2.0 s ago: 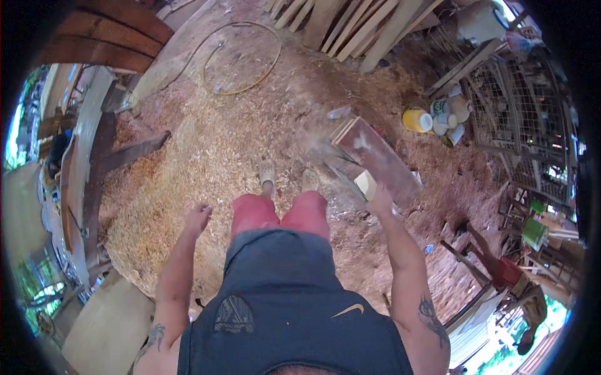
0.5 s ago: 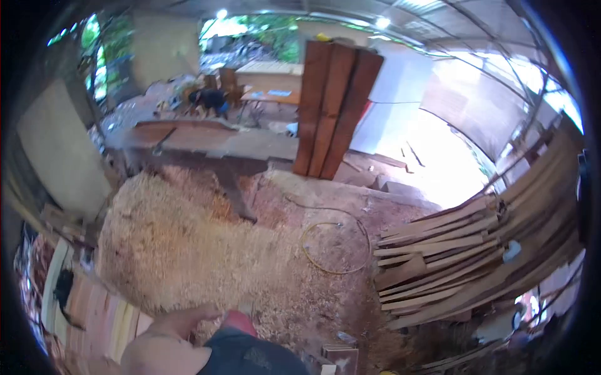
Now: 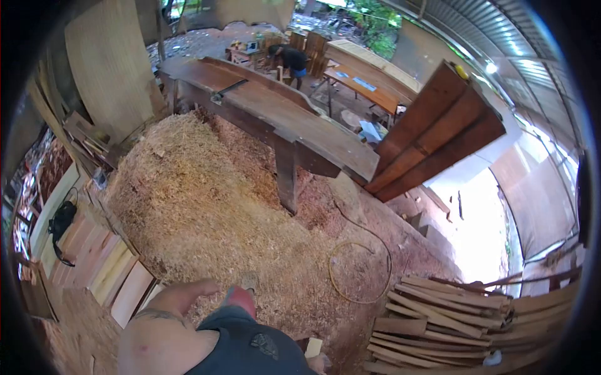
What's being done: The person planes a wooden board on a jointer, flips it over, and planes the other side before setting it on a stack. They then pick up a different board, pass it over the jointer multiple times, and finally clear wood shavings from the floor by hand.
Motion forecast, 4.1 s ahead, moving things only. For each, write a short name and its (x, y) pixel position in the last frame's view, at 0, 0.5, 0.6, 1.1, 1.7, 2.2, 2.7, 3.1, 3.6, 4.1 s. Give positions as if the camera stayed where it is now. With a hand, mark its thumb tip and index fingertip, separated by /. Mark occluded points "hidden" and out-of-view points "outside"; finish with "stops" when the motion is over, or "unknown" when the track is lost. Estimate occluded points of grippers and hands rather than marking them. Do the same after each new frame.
thick dark gray wooden board: (308, 347) (314, 224) (324, 193) (345, 168) (338, 170) (336, 160) (328, 127) (323, 125) (319, 119) (312, 117)
left hand: (221, 291)/(214, 290) (207, 257)/(203, 262) (211, 260)/(207, 264) (258, 231)/(252, 239) (306, 185)/(303, 191) (324, 151)/(315, 156) (308, 121)/(294, 122) (309, 116)/(293, 117) (306, 108)/(289, 111) (313, 111)/(301, 104)
right hand: (302, 353)/(318, 350) (345, 248)/(362, 237) (371, 224)/(377, 216) (386, 197)/(380, 194) (387, 192)/(380, 197) (388, 190)/(382, 193) (369, 153)/(368, 160) (361, 153)/(364, 157) (357, 146)/(361, 151) (350, 146)/(352, 151)

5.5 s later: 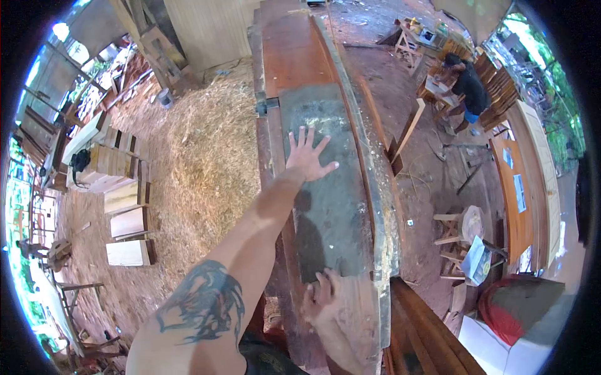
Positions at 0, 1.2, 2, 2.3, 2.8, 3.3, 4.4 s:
thick dark gray wooden board: (327, 183) (282, 67) (278, 45) (271, 40) (264, 42) (249, 33) (244, 83)
left hand: (336, 164)/(326, 135) (261, 153)/(253, 153) (254, 149)/(254, 151) (264, 154)/(259, 159) (265, 155)/(260, 158) (265, 156)/(258, 158) (225, 170)/(229, 175)
right hand: (313, 286)/(321, 276) (278, 111)/(287, 104) (276, 72)/(286, 66) (259, 65)/(270, 57) (248, 70)/(254, 54) (235, 54)/(255, 36) (263, 167)/(292, 142)

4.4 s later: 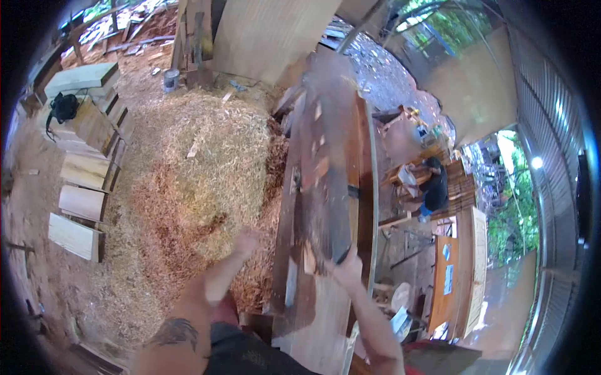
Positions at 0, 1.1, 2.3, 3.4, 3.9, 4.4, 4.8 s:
thick dark gray wooden board: (326, 173) (332, 364) (330, 319) (354, 225) (349, 195) (347, 155) (344, 143)
left hand: (258, 231)/(253, 232) (337, 310)/(328, 301) (345, 312)/(350, 290) (355, 202)/(356, 181) (354, 172)/(354, 153) (296, 235)/(284, 231) (297, 236)/(284, 229)
right hand: (325, 261)/(348, 247) outside outside (330, 300)/(334, 296) (324, 241)/(331, 230) (329, 183)/(333, 177) (329, 167)/(333, 161)

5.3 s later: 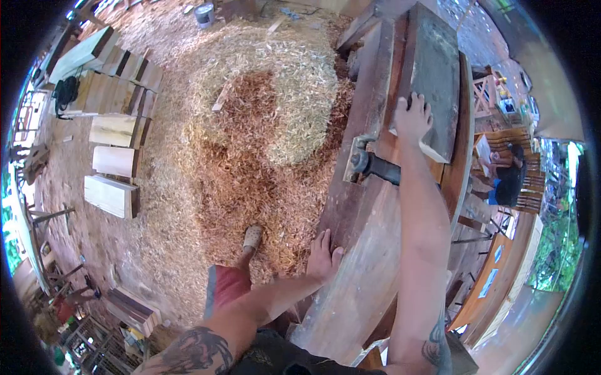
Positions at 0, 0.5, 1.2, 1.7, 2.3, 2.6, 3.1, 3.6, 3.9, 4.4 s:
thick dark gray wooden board: (429, 84) (413, 63) (449, 72) (436, 103) (320, 369) outside (308, 371) (337, 354) (346, 341) (363, 332)
left hand: (341, 248)/(325, 230) (341, 249)/(325, 230) (339, 250)/(324, 232) (338, 247)/(326, 228) (310, 330)/(307, 299) outside/(350, 364) (304, 348)/(312, 345) (340, 365)/(352, 352) (365, 350)/(374, 333) (380, 330)/(391, 311)
right hand: (401, 99)/(414, 92) (358, 81)/(385, 61) (458, 113)/(463, 106) (425, 168)/(457, 156) outside outside outside outside (315, 374)/(313, 374) outside

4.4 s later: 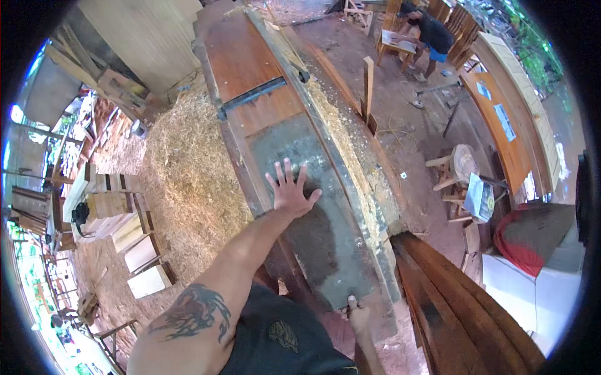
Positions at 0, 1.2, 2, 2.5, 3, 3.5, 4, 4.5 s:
thick dark gray wooden board: (313, 208) (281, 133) (265, 114) (254, 100) (235, 77) (229, 67) (227, 62) (224, 58)
left hand: (318, 191)/(302, 164) (281, 110)/(268, 90) (270, 89)/(258, 74) (261, 74)/(251, 62) (208, 131)/(207, 133) (233, 161)/(232, 163) stops
right hand: (351, 296)/(348, 304) (315, 228)/(315, 232) (261, 188)/(263, 171) (252, 159)/(254, 148) (237, 119)/(239, 110) (233, 103)/(233, 94) (230, 91)/(230, 82) (228, 83)/(228, 75)

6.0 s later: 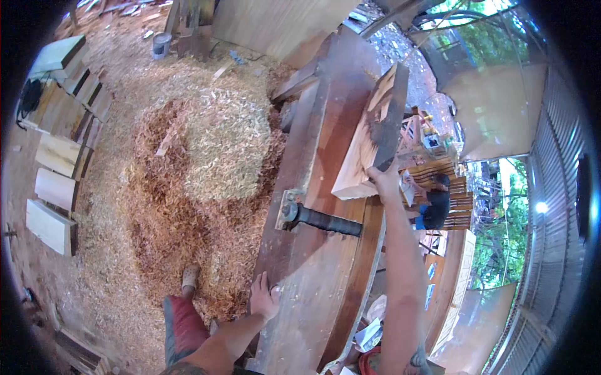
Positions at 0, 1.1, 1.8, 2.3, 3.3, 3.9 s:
thick dark gray wooden board: (376, 131) (308, 308) outside outside (306, 369) (317, 325)
left hand: (277, 288)/(263, 273) (204, 276)/(197, 265) outside outside (324, 361)/(331, 342) (344, 315)/(353, 292)
right hand: (368, 168)/(386, 151) outside/(330, 371) outside outside outside outside

